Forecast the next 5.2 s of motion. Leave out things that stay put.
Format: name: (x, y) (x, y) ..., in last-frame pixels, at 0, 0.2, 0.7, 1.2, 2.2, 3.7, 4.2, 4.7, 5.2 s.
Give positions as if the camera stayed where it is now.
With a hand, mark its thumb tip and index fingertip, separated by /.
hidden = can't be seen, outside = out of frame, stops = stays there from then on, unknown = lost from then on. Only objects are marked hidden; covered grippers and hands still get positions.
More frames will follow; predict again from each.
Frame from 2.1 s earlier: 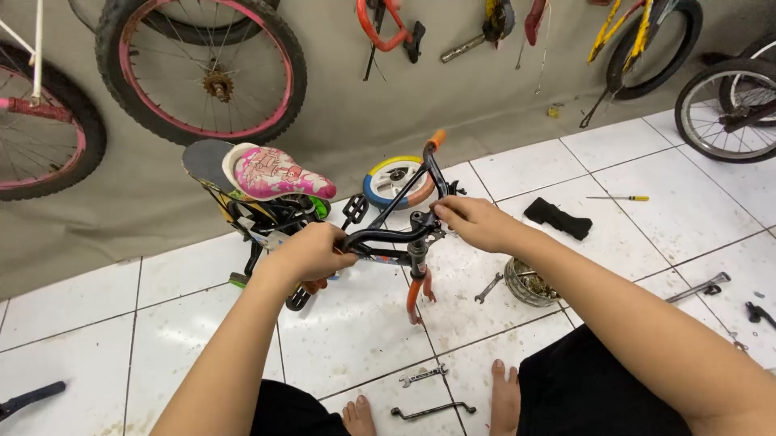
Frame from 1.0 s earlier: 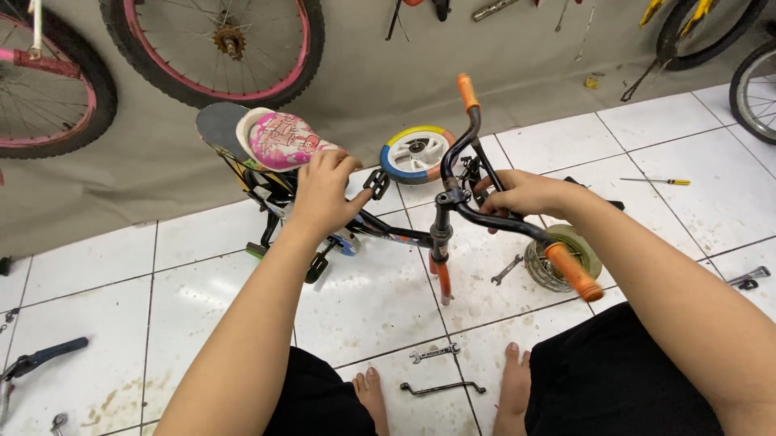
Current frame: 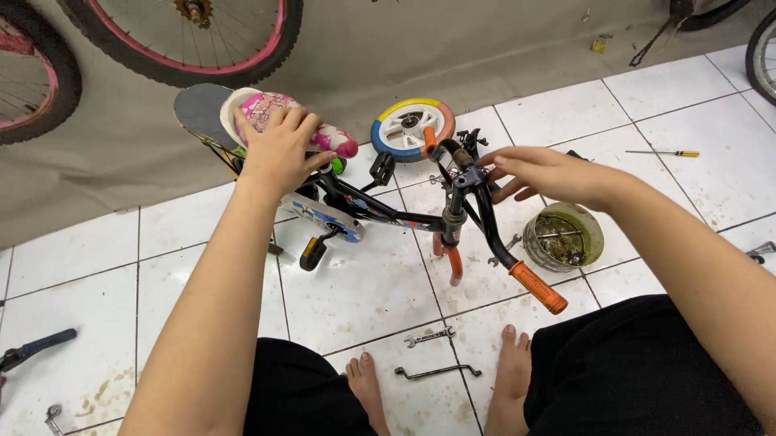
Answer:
small child's bicycle with pink saddle: (343, 196) (348, 193) (359, 196) (352, 210) (330, 236) (304, 236) (304, 234) (311, 239) (317, 237)
left hand: (332, 152)/(318, 128) (348, 156)/(327, 130) (376, 158)/(351, 124) (370, 166)/(332, 153) (323, 197)/(285, 188) (314, 175)/(272, 180) (315, 179)/(272, 181) (289, 151)/(272, 158) (230, 232)/(217, 240)
right hand: (499, 156)/(489, 162) (493, 196)/(495, 161) (476, 188)/(489, 169) (477, 147)/(500, 123) (463, 157)/(479, 128) (306, 233)/(300, 246) (310, 234)/(302, 247) (321, 228)/(313, 245) (286, 230)/(335, 200)

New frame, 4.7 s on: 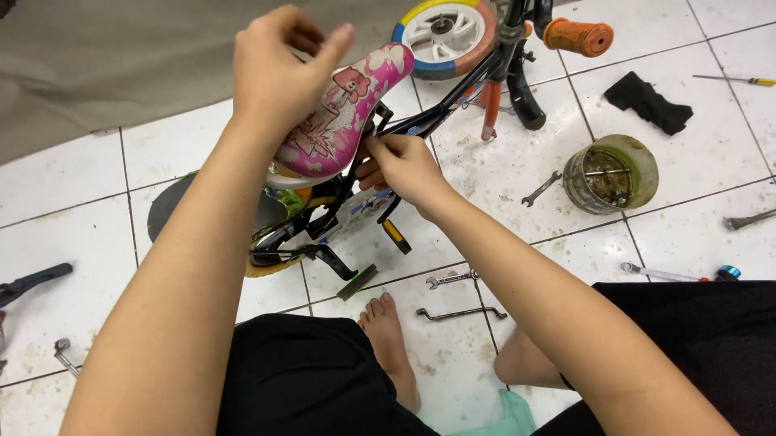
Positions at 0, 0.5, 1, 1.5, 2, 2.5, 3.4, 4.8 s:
small child's bicycle with pink saddle: (358, 151) (362, 151) (372, 157) (413, 172) (469, 184) (462, 196) (445, 188) (393, 191)
left hand: (344, 35)/(320, 45) (263, 144)/(247, 155) (293, 181)/(270, 182) (349, 230)/(320, 221) (430, 274)/(397, 258) (428, 278)/(390, 210) (481, 137)/(447, 142) (396, 137)/(380, 149)
right hand: (371, 139)/(359, 159) (341, 133)/(386, 106) (362, 140)/(402, 109) (398, 149)/(436, 122) (481, 168)/(499, 132) (465, 180)/(480, 138) (460, 151)/(451, 137) (376, 160)/(379, 132)

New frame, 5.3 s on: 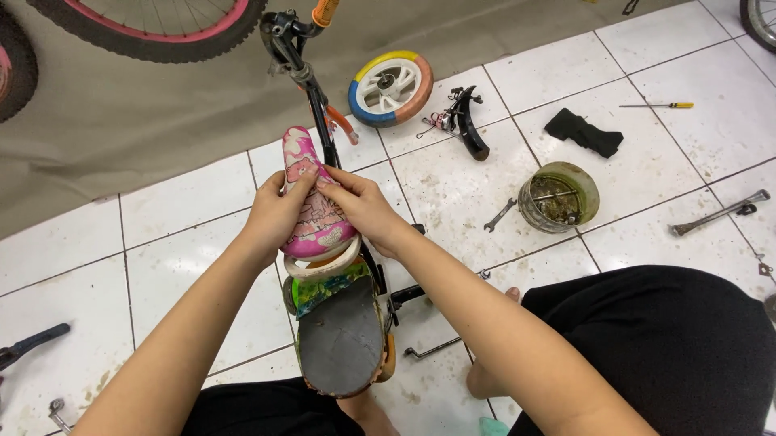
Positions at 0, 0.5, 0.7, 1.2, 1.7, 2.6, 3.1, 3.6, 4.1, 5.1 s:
small child's bicycle with pink saddle: (330, 218) (326, 213) (324, 212) (340, 224) (345, 217) (358, 220) (355, 223) (356, 222) (355, 221) (368, 227)
left hand: (321, 170)/(313, 180) (310, 156)/(294, 173) (308, 161)/(288, 172) (356, 195)/(316, 190) (370, 211)/(327, 190) (382, 221)/(333, 194) (372, 227)/(338, 202) (375, 228)/(342, 205) (377, 230)/(340, 202) (381, 237)/(346, 205)
right hand: (318, 189)/(320, 170) (386, 184)/(377, 185) (427, 183)/(419, 184) (401, 154)/(393, 144) (390, 48)/(412, 15) outside/(400, 8) (408, 10)/(403, 23) (401, 4)/(396, 23) (388, 11)/(384, 19) (473, 67)/(467, 85)

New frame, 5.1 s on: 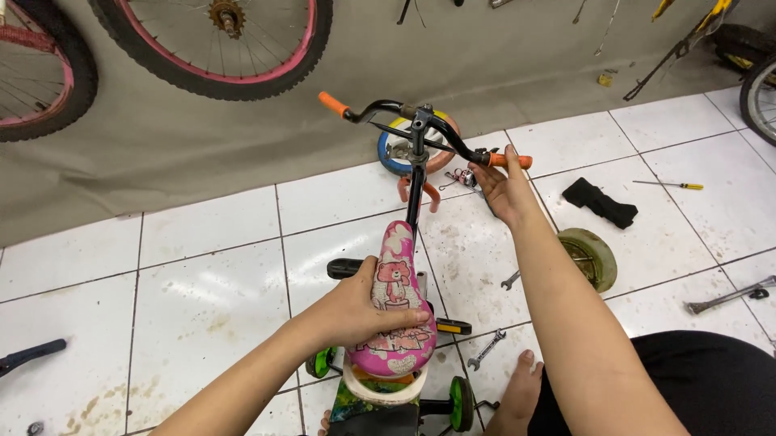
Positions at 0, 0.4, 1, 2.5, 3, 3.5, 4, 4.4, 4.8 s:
small child's bicycle with pink saddle: (398, 291) (396, 289) (394, 288) (389, 286) (388, 300) (375, 325) (368, 298) (360, 286) (356, 281)
left hand: (431, 320)/(384, 272) (432, 323)/(381, 270) (427, 323)/(379, 272) (425, 313)/(384, 274) (428, 318)/(383, 289) (411, 335)/(357, 315) (400, 287)/(350, 279) (382, 269)/(333, 261) (377, 270)/(332, 259)
right hand: (509, 145)/(499, 158) (522, 141)/(517, 150) (509, 155)/(550, 147) (444, 140)/(444, 107) (434, 209)/(421, 215) (416, 211)/(417, 190) (412, 223)/(400, 221) (431, 211)/(415, 214) (448, 200)/(438, 193)

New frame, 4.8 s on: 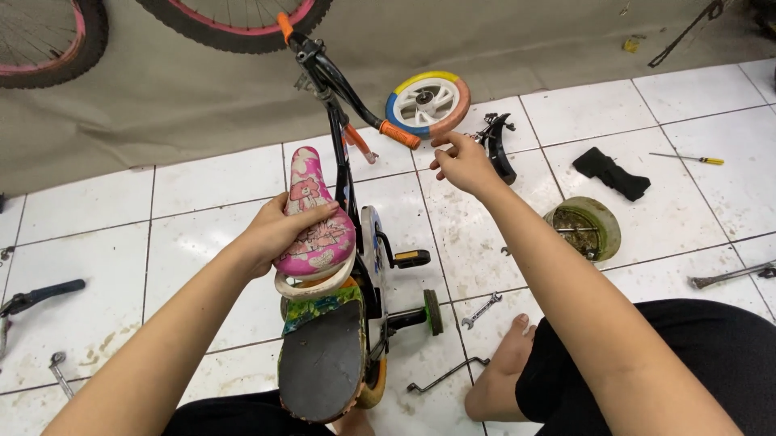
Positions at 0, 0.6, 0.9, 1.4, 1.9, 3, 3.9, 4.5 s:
small child's bicycle with pink saddle: (333, 224) (319, 213) (318, 214) (324, 217) (326, 214) (324, 222) stops
dark offset ring wrench: (447, 373) (447, 373) (438, 379) (431, 354) (423, 347) (434, 354) (458, 345) (425, 334)
left hand: (350, 211)/(315, 205) (327, 182)/(292, 186) (309, 176)/(288, 177) (315, 170)/(294, 170) stops
right hand: (439, 156)/(431, 150) (443, 316)/(441, 317) (438, 393)/(433, 380) (413, 313)/(409, 320) (404, 310)/(388, 320) (416, 340)/(416, 340) (459, 337)/(451, 351) (425, 335)/(417, 336)

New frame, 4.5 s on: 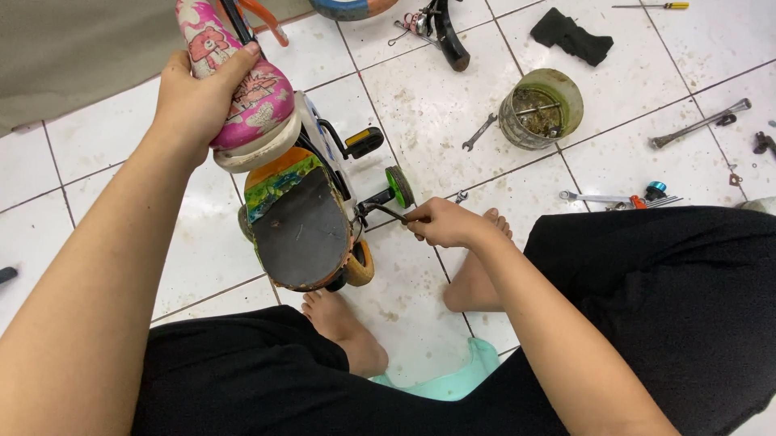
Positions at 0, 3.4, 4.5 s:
small child's bicycle with pink saddle: (274, 121) (248, 147) (269, 146)
dark offset ring wrench: (412, 222) (501, 199) (501, 199)
shiny silver offset ring wrench: (605, 199) (583, 190) (410, 270)
left hand: (248, 49)/(221, 61) (299, 314)/(288, 313) (244, 73)/(216, 76)
right hand: (414, 228)/(406, 232) (560, 185)/(556, 185) (399, 248)/(382, 231)

